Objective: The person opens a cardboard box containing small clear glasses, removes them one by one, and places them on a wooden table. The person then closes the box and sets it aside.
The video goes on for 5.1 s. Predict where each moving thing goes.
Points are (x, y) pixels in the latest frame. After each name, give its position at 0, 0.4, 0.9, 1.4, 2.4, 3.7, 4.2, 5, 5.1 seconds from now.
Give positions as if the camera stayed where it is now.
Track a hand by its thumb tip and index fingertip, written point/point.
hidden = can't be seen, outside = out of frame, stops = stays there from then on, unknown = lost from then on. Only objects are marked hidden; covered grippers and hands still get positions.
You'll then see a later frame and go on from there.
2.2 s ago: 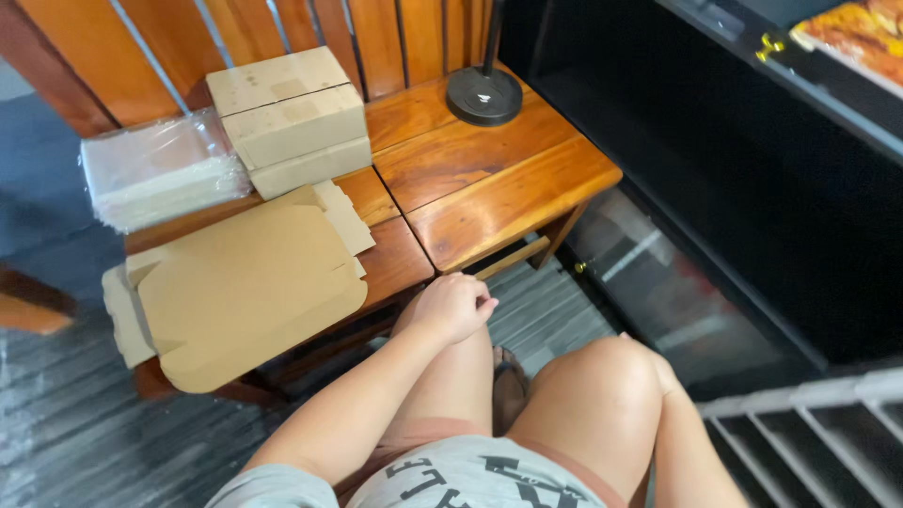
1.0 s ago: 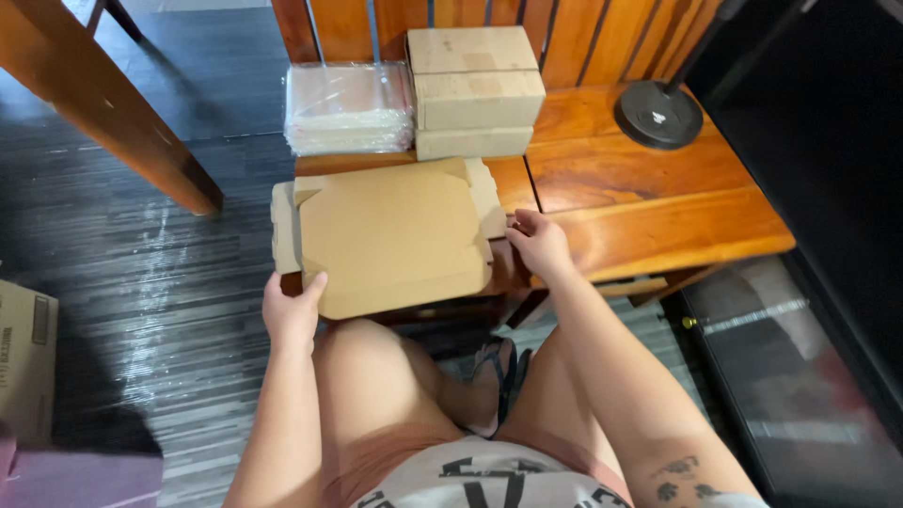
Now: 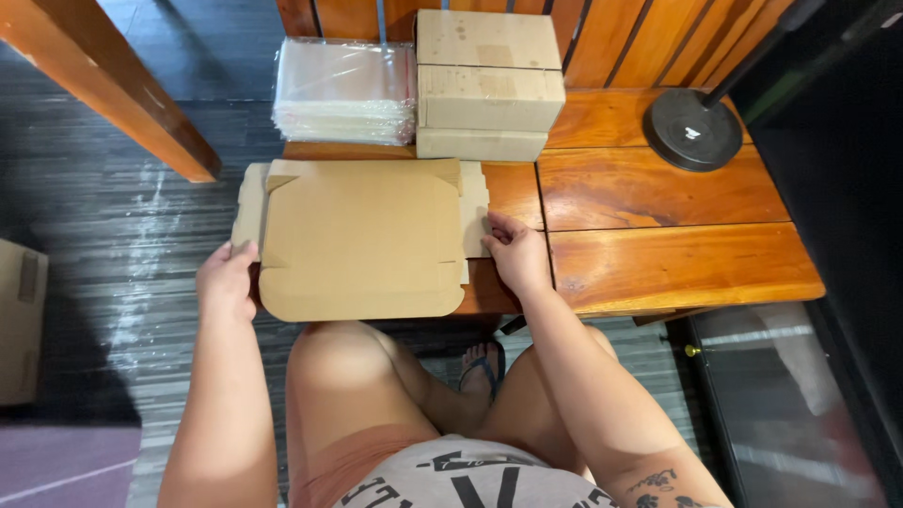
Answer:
cardboard box with dividers: (488, 71) (488, 71) (488, 71) (487, 69) (549, 205) (543, 258) (543, 256) (535, 248) (536, 248)
left hand: (265, 231)/(242, 231) (249, 229)/(219, 232) (414, 100)/(387, 90) (466, 67)/(422, 61) (523, 246)/(475, 207) (515, 305)/(462, 260) (522, 317)/(466, 255) (499, 151)/(476, 145) (500, 150)/(474, 146)
right hand: (483, 241)/(491, 216) (492, 230)/(501, 209) (569, 103)/(571, 106) (548, 69)/(552, 83) (622, 236)/(623, 221) (600, 306)/(618, 274) (575, 319)/(617, 268) (577, 318)/(607, 272) (575, 318)/(606, 272)

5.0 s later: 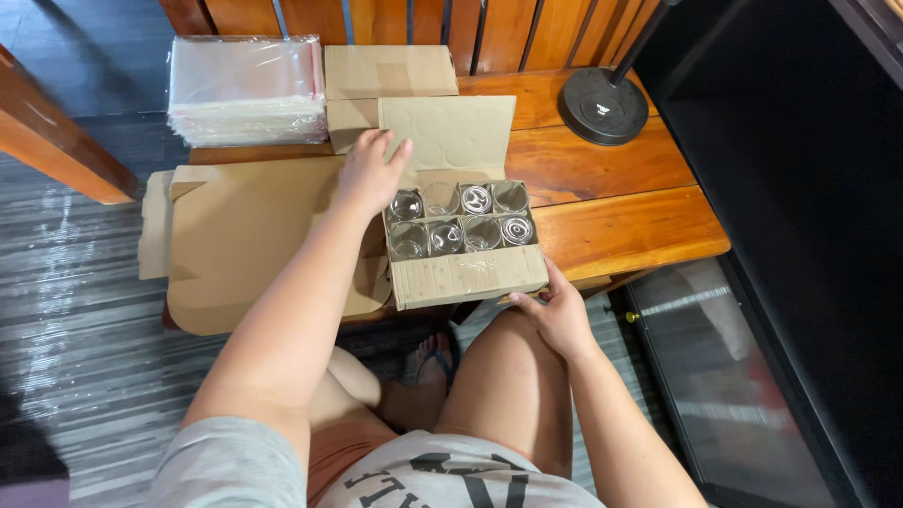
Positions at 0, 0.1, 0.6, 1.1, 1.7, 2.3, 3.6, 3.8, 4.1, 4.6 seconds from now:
left hand: (413, 139)/(393, 135) (414, 138)/(391, 136) (406, 175)/(388, 174) (418, 303)/(393, 274) (397, 276)/(399, 265) (382, 306)/(391, 290) (414, 346)/(416, 336) (448, 328)/(451, 318) (498, 279)/(504, 266) (518, 284)/(508, 256)
right hand: (507, 297)/(532, 249) (506, 297)/(532, 249) (525, 291)/(540, 257) (539, 271)/(546, 253) (555, 246)/(545, 246) (572, 283)/(556, 281) (550, 336)/(553, 330) (564, 310)/(570, 298) (550, 286)/(556, 253) (539, 288)/(540, 248)

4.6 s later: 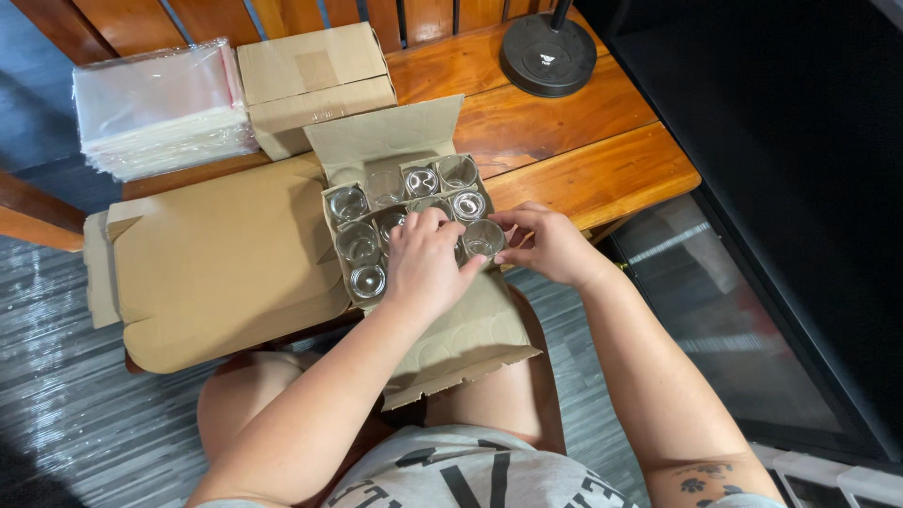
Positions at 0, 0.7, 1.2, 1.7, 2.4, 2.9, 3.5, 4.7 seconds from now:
small clear glass: (483, 238) (483, 239) (487, 223) (555, 174) (611, 106) (612, 85) (608, 87) (597, 93)
left hand: (476, 262)/(460, 234) (482, 265)/(460, 233) (493, 244)/(473, 210) (558, 190)/(545, 151) (620, 134)/(596, 109) (616, 107)/(598, 93) (617, 118)/(597, 96) (441, 266)/(439, 236)
right hand: (498, 261)/(494, 220) (496, 264)/(490, 221) (500, 249)/(500, 206) (553, 197)/(570, 151) (599, 120)/(634, 90) (597, 97)/(630, 73) (592, 104)/(627, 78) (452, 279)/(454, 227)

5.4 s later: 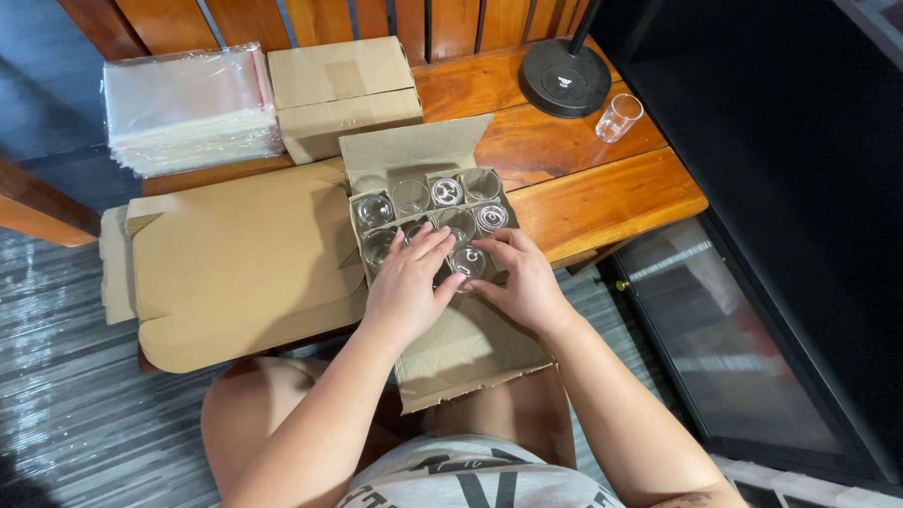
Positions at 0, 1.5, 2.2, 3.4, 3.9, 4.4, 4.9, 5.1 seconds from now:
small clear glass: (468, 264) (466, 263) (470, 262) (513, 236) (570, 209) (576, 173) (587, 127) (586, 121)
left hand: (462, 278)/(453, 241) (463, 278)/(454, 241) (461, 278)/(454, 241) (494, 240)/(486, 225) (573, 192)/(564, 227) (598, 186)/(565, 168) (601, 141)/(578, 119) (601, 136)/(580, 115)
right hand: (470, 288)/(474, 242) (472, 288)/(474, 243) (469, 290)/(476, 244) (505, 255)/(533, 214) (562, 230)/(605, 195) (568, 196)/(605, 167) (582, 143)/(604, 122) (586, 135)/(603, 116)

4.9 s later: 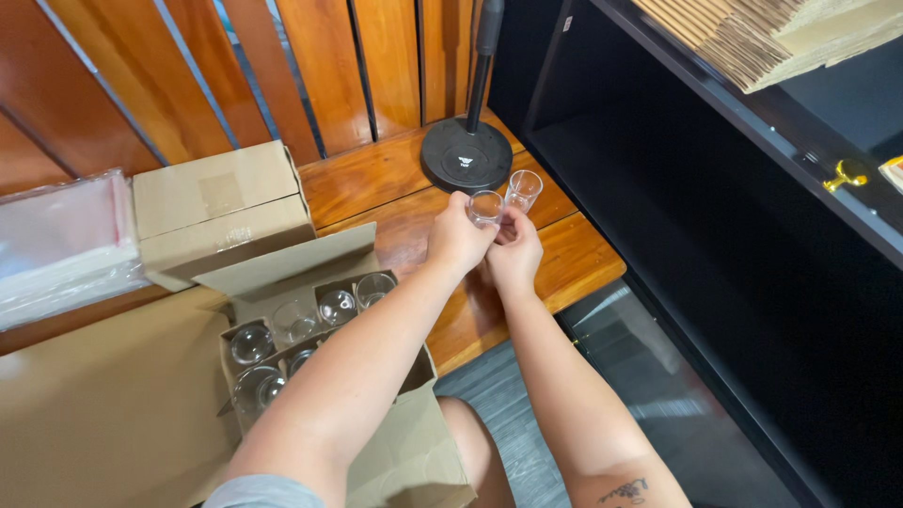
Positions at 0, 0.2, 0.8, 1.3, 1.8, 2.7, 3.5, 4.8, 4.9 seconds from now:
left hand: (497, 230)/(473, 208) (499, 221)/(477, 201) (501, 216)/(480, 193) (490, 222)/(465, 198) (330, 334)/(315, 316) (300, 445)/(293, 405) stops
right hand: (482, 230)/(499, 207) (487, 220)/(500, 199) (496, 213)/(508, 200) (490, 235)/(515, 220) (401, 310)/(420, 275) (341, 441)/(330, 395) stops

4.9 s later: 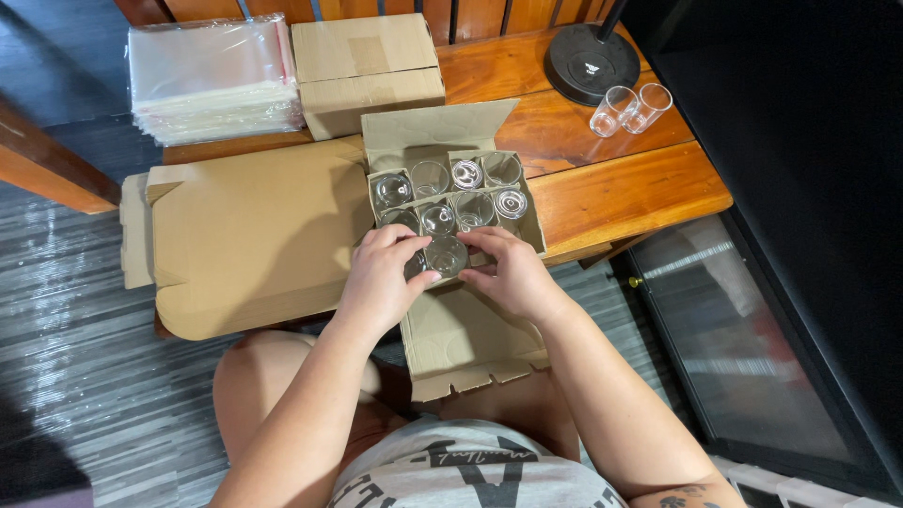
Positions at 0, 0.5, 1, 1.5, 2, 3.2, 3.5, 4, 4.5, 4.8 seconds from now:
small clear glass: (446, 255) (448, 254) (450, 251) (496, 209) (578, 146) (586, 106) (588, 106) (580, 113) stops
left hand: (433, 278)/(428, 243) (433, 278)/(426, 245) (440, 269)/(433, 232) (485, 230)/(482, 179) (576, 169)/(572, 126) (592, 124)/(579, 96) (588, 120)/(572, 94) (518, 167)/(511, 147) (391, 270)/(383, 247) (389, 285)/(386, 261)
right hand: (466, 277)/(462, 238) (464, 274)/(460, 235) (463, 273)/(466, 231) (500, 234)/(514, 186) (558, 171)/(602, 128) (591, 121)/(603, 113) (585, 128)/(602, 123) (568, 167)/(580, 154) (454, 254)/(452, 227) (434, 279)/(423, 253)

